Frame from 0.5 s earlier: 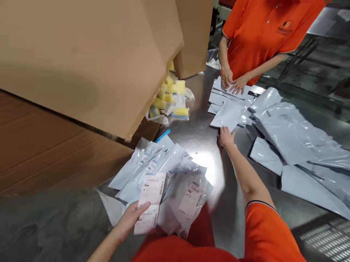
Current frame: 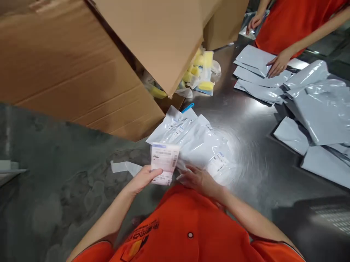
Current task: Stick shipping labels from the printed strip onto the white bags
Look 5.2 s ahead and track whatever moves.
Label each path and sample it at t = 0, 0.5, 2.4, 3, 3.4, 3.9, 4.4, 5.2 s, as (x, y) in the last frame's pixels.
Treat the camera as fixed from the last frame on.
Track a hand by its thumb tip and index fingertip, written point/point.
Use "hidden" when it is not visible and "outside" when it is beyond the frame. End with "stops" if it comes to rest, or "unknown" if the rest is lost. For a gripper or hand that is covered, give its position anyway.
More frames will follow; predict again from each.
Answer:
printed shipping label strip: (164, 164) (170, 188) (164, 161) (160, 200) (177, 199) (161, 175) (157, 166) (149, 150)
white mailer bag: (200, 149) (196, 163) hidden hidden hidden hidden hidden hidden
white mailer bag: hidden hidden (204, 146) (203, 159) (203, 159) (203, 159) (203, 159) hidden
white mailer bag: (291, 135) (291, 135) (291, 135) (291, 135) (291, 135) (291, 135) (291, 135) (194, 152)
left hand: (165, 169)/(170, 169) (170, 191)/(173, 172) (166, 166)/(176, 161) (163, 198)/(169, 185) (181, 199)/(181, 195) (154, 184)/(158, 183) unknown
right hand: (186, 179)/(182, 170) (181, 183)/(184, 187) (196, 155)/(194, 149) (172, 187)/(180, 189) (187, 190)/(188, 192) (207, 151)/(218, 139) (255, 136)/(259, 129) (192, 168)/(188, 161)

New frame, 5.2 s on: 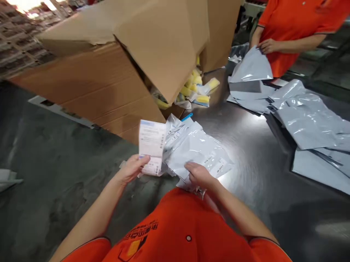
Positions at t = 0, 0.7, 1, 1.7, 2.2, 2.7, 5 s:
printed shipping label strip: (151, 148) (171, 182) (176, 182) (184, 157) (183, 155) (163, 163) hidden
white mailer bag: (191, 151) (189, 157) (189, 157) (201, 165) (198, 160) hidden hidden
white mailer bag: (320, 170) (320, 170) (320, 170) (320, 170) (309, 169) hidden hidden
left hand: (153, 157)/(156, 158) (171, 174)/(169, 177) (171, 189)/(171, 185) (183, 156)/(184, 157) (185, 155)/(184, 154) (160, 170)/(163, 168) unknown
right hand: (189, 166)/(186, 160) (176, 175)/(176, 178) (202, 147)/(204, 149) (201, 154)/(202, 144) (290, 166)/(286, 167) unknown

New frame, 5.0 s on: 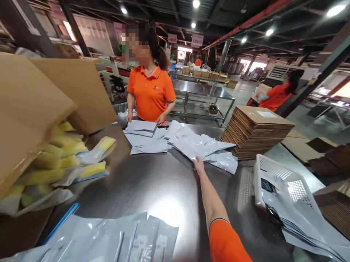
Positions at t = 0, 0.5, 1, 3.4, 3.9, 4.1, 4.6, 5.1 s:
white mailer bag: (196, 148) (177, 162) outside hidden hidden hidden hidden hidden
white mailer bag: hidden hidden hidden hidden (148, 206) (109, 261) outside outside
right hand: (187, 154)/(189, 152) (175, 165)/(174, 163) unknown

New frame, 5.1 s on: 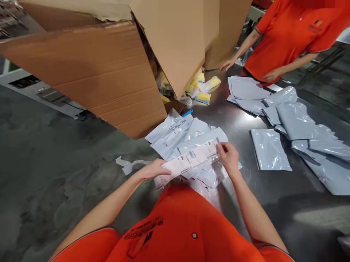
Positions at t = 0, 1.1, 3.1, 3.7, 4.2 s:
printed shipping label strip: (175, 168) (183, 147) (174, 162) (163, 157) (178, 164)
white mailer bag: (270, 149) (260, 154) (209, 153) stops
left hand: (171, 172)/(170, 172) (186, 149)/(185, 152) (170, 164)/(171, 167) (155, 132)/(142, 108) (171, 167)/(171, 167)
right hand: (214, 147)/(214, 147) (253, 160)/(252, 157) (206, 160)/(215, 148) (177, 163)/(176, 164) (186, 155)/(184, 156)

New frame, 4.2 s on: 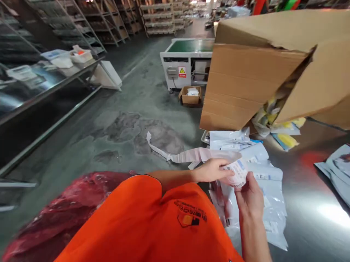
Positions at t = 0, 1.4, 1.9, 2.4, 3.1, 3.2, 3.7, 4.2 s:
printed shipping label strip: (235, 172) hidden (229, 193) (213, 178) (225, 187) (223, 186) (202, 149) (218, 164)
bunch of white mailer bags: hidden outside outside (271, 188) (266, 178) stops
right hand: (248, 171)/(242, 171) outside outside (246, 197)/(242, 191) (236, 187)/(232, 189) (241, 187)/(236, 191) (245, 171)/(263, 168) (246, 168)/(245, 164)

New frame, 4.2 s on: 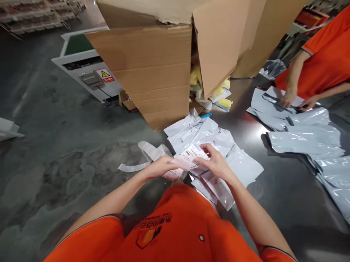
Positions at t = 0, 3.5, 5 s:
printed shipping label strip: (180, 163) (197, 150) (173, 154)
white mailer bag: hidden (230, 153) (225, 159)
left hand: (180, 167)/(185, 166) (199, 156)/(195, 158) (176, 162)/(178, 160)
right hand: (202, 153)/(201, 148) (247, 176)/(242, 174) (213, 155)/(224, 145)

